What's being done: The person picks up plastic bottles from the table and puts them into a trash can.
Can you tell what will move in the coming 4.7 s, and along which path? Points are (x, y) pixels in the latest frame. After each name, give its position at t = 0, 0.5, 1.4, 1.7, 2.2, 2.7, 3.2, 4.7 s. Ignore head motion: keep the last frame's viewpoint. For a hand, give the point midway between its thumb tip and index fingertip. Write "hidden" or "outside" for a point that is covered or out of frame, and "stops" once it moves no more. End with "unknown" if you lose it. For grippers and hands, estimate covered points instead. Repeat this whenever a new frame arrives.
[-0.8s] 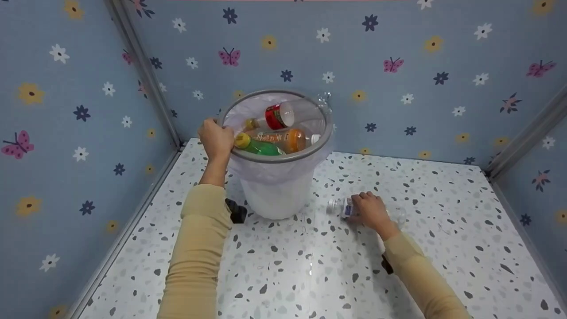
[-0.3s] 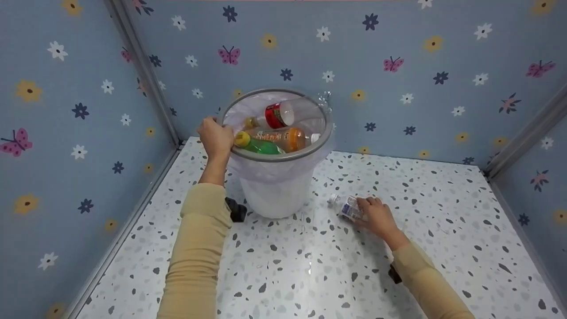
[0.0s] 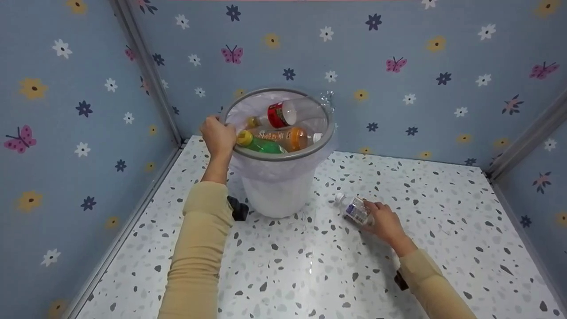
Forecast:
clear plastic water bottle with white cap and blue-white label: (357, 212) (365, 214) (365, 197) (364, 190) (361, 170) (335, 134) (302, 111) (262, 127)
right hand: (356, 210) (363, 213) (366, 198) (366, 192) (362, 170) (338, 135) (305, 111) (263, 120)

